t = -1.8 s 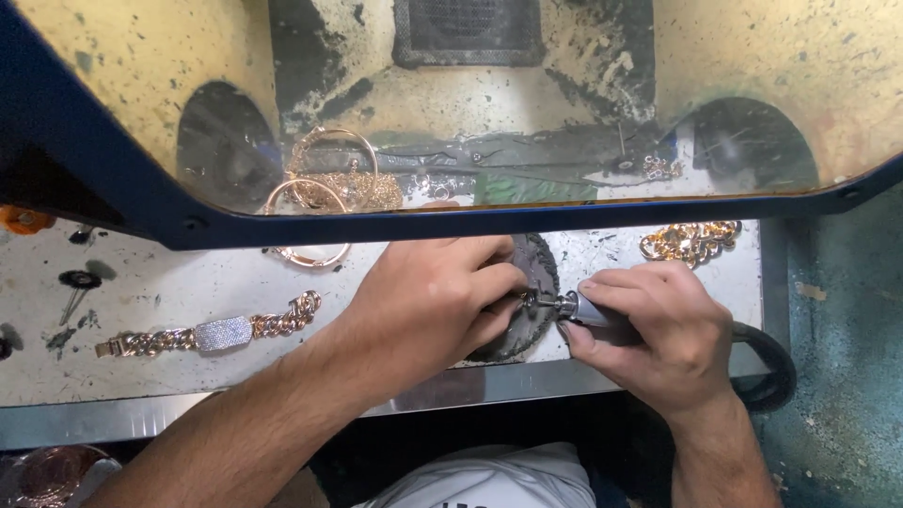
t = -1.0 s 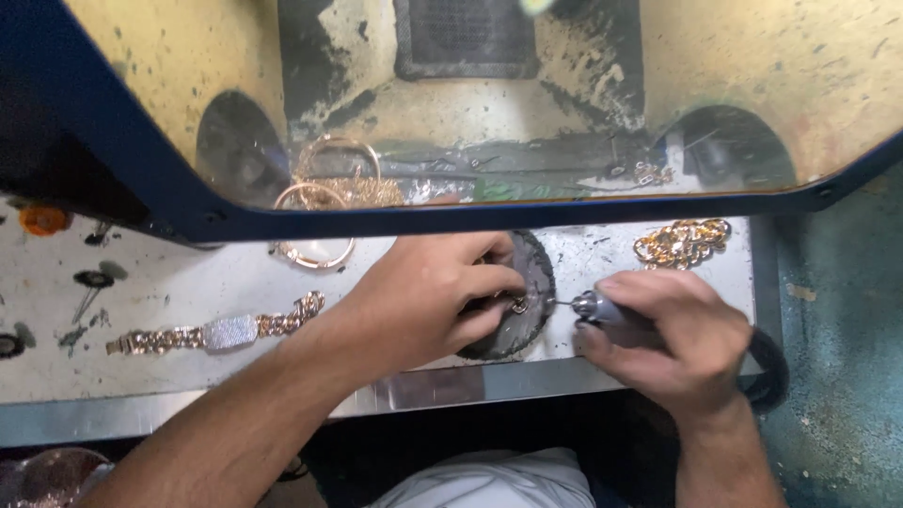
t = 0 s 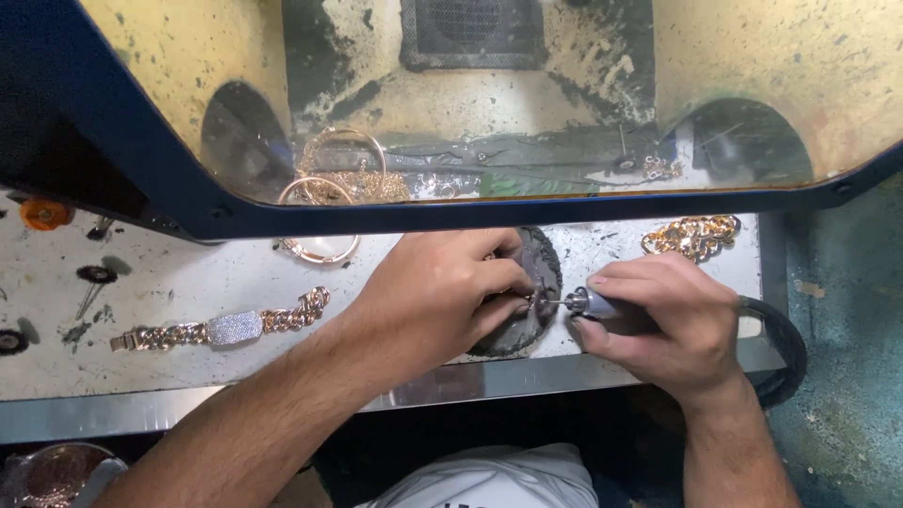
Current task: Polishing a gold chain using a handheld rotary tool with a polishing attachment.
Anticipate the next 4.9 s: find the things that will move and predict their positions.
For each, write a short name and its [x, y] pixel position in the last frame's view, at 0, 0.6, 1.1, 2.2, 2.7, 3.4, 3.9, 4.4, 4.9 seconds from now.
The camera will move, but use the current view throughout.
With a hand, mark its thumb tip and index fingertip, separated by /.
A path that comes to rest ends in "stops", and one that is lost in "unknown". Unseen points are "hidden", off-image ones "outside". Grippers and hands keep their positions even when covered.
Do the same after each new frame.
grey rotary polishing tool: [610, 309] [654, 290] [601, 290] [627, 279] [612, 335] [635, 305] [603, 325] [611, 315] [611, 309]
right hand: [567, 319]/[598, 282] [612, 297]/[654, 263] [552, 308]/[564, 237] [595, 277]/[631, 245] [581, 342]/[612, 312] [608, 314]/[635, 285] [574, 325]/[601, 304] [573, 327]/[598, 287] [573, 321]/[598, 286]

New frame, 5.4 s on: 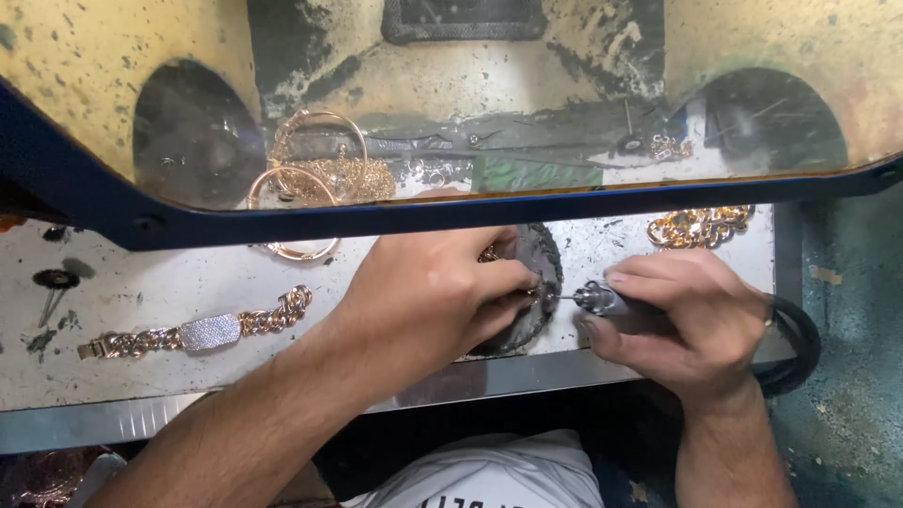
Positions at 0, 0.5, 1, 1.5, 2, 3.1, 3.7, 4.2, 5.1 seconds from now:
grey rotary polishing tool: [624, 305] [631, 303] [616, 301] [697, 291] [630, 306] [683, 331] [663, 320] [671, 313] [657, 309]
gold link chain: [528, 292] [531, 292] [536, 289] [528, 291] [534, 324] [561, 329] [546, 312] [538, 306] [517, 301]
left hand: [514, 294]/[511, 292] [510, 293]/[488, 294] [512, 289]/[487, 294] [508, 288]/[503, 283] [535, 309]/[545, 293] [529, 348]/[530, 345] [512, 312]/[522, 326] [500, 305]/[503, 328] [542, 350]/[552, 301]
right hand: [576, 317]/[617, 281] [584, 314]/[624, 277] [573, 314]/[601, 278] [623, 295]/[681, 253] [565, 315]/[591, 262] [612, 337]/[638, 303] [607, 329]/[634, 283] [607, 330]/[631, 277] [573, 317]/[618, 267]

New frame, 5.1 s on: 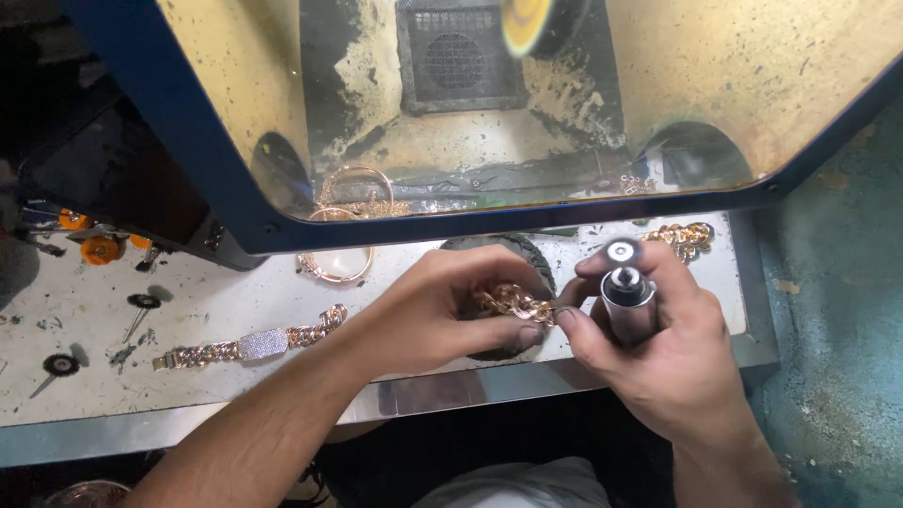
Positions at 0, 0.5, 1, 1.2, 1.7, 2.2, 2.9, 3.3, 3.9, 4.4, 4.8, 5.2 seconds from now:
grey rotary polishing tool: [629, 303] [587, 303] [586, 292] [584, 294] [616, 279] [615, 311] [599, 316] [601, 308] [598, 319] [603, 317] [611, 309] [599, 294]
left hand: [538, 334]/[543, 297] [524, 308]/[498, 308] [517, 299]/[495, 320] [513, 299]/[499, 316] [512, 302]/[500, 323] [508, 307]/[497, 312] [510, 307]/[504, 310] [509, 300]/[495, 310] [504, 309]/[523, 305] [503, 308]/[511, 305] [502, 310]/[497, 307] [513, 313]/[515, 299]
right hand: [564, 317]/[595, 272] [547, 315]/[569, 265] [547, 316]/[572, 254] [545, 318]/[585, 254] [591, 288]/[612, 254] [583, 316]/[608, 285] [573, 333]/[588, 294] [569, 321]/[590, 288] [565, 330]/[582, 301] [572, 325]/[590, 299] [580, 321]/[605, 287] [559, 315]/[579, 256]

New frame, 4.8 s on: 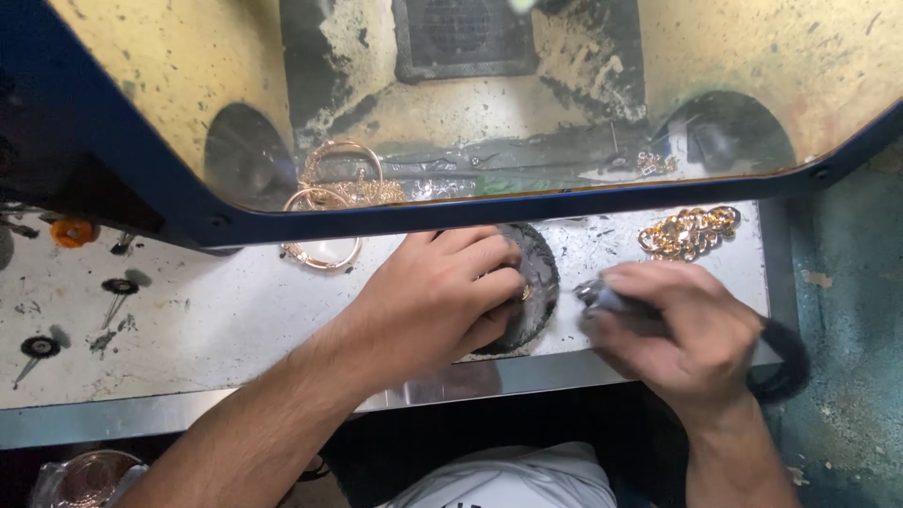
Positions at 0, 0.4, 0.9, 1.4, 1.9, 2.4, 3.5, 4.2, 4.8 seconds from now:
grey rotary polishing tool: [621, 305] [608, 288] [582, 272] [596, 273] [618, 326] [594, 349] [599, 323] [602, 311] [602, 313]
left hand: [501, 303]/[495, 300] [513, 305]/[516, 291] [520, 300]/[503, 291] [513, 298]/[500, 298] [511, 298]/[489, 310] [505, 293]/[486, 312] [507, 306]/[490, 308] [514, 306]/[513, 304] [520, 309]/[512, 305]
right hand: [586, 316]/[615, 281] [563, 308]/[588, 245] [542, 298]/[562, 230] [562, 282]/[608, 238] [585, 334]/[608, 305] [573, 355]/[596, 325] [571, 327]/[597, 307] [573, 325]/[594, 291] [572, 324]/[595, 295]

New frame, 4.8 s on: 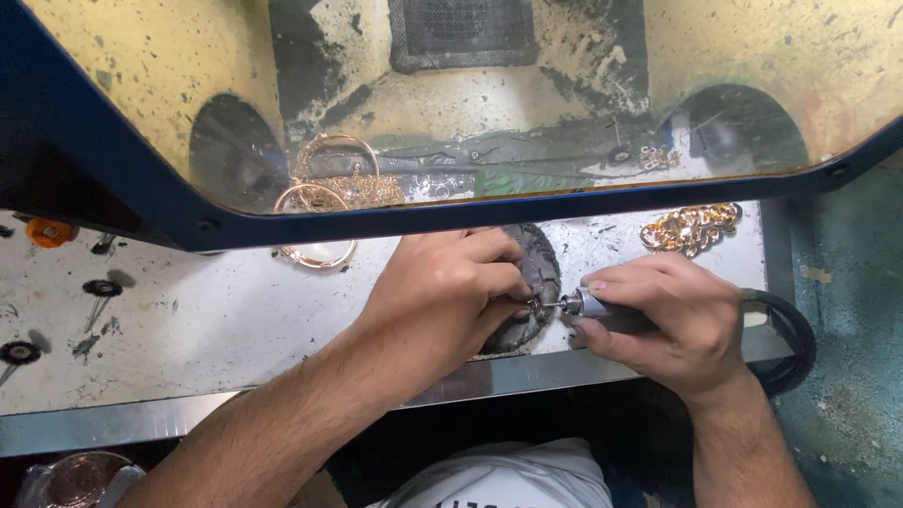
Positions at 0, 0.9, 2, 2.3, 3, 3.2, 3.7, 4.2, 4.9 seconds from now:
grey rotary polishing tool: [605, 309] [630, 295] [624, 317] [631, 314] [626, 301] [632, 296] [652, 295] [636, 301] [580, 276]
gold link chain: [529, 302] [506, 292] [526, 309] [531, 309] [524, 299] [538, 300] [544, 306] [528, 308] [523, 282]
left hand: [522, 305]/[514, 301] [520, 319]/[523, 276] [541, 333]/[545, 296] [525, 325]/[543, 293] [531, 311]/[532, 275] [523, 308]/[535, 273] [504, 318]/[557, 299] [538, 344]/[561, 279] [515, 313]/[490, 293]
right hand: [574, 320]/[598, 291] [592, 318]/[633, 283] [566, 328]/[600, 270] [578, 324]/[611, 263] [559, 317]/[594, 253] [569, 303]/[605, 241] [589, 300]/[650, 244] [577, 309]/[634, 248] [549, 287]/[579, 230]

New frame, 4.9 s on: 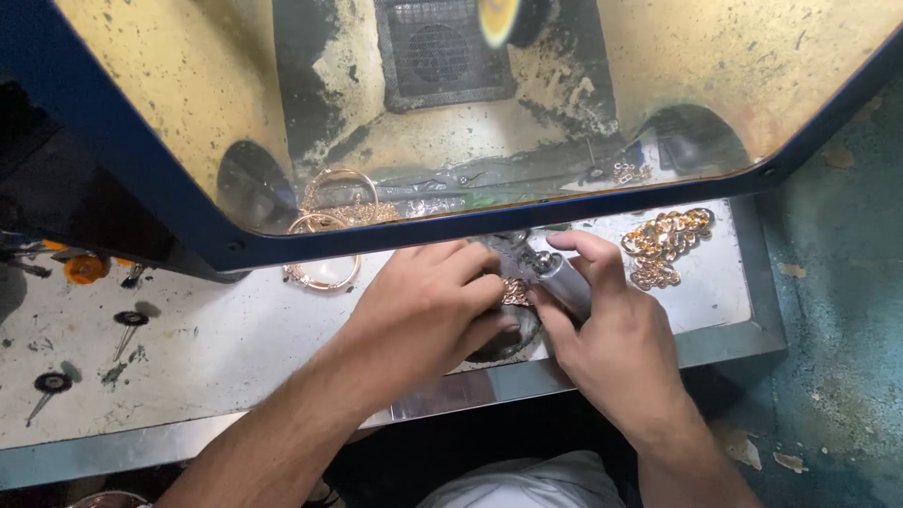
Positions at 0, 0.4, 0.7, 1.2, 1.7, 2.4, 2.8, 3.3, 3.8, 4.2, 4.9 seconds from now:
grey rotary polishing tool: [566, 284] [579, 276] [581, 277] [625, 260] [596, 310] [594, 309] [602, 309] [597, 312] [599, 320] [590, 324] [581, 294]
left hand: [508, 321]/[483, 304] [516, 299]/[513, 290] [507, 303]/[490, 303] [504, 302]/[509, 290] [499, 299]/[509, 294] [504, 300]/[515, 293] [503, 307]/[508, 293] [494, 309]/[515, 290] [507, 295]/[491, 293] [504, 300]/[491, 299] [516, 288]/[495, 289]
right hand: [538, 297]/[561, 242] [538, 303]/[575, 234] [538, 299]/[589, 238] [585, 271]/[629, 233] [568, 319]/[581, 291] [567, 323]/[580, 289] [564, 316]/[585, 286] [556, 319]/[573, 290] [567, 327]/[589, 301] [567, 324]/[584, 301] [544, 315]/[562, 248]

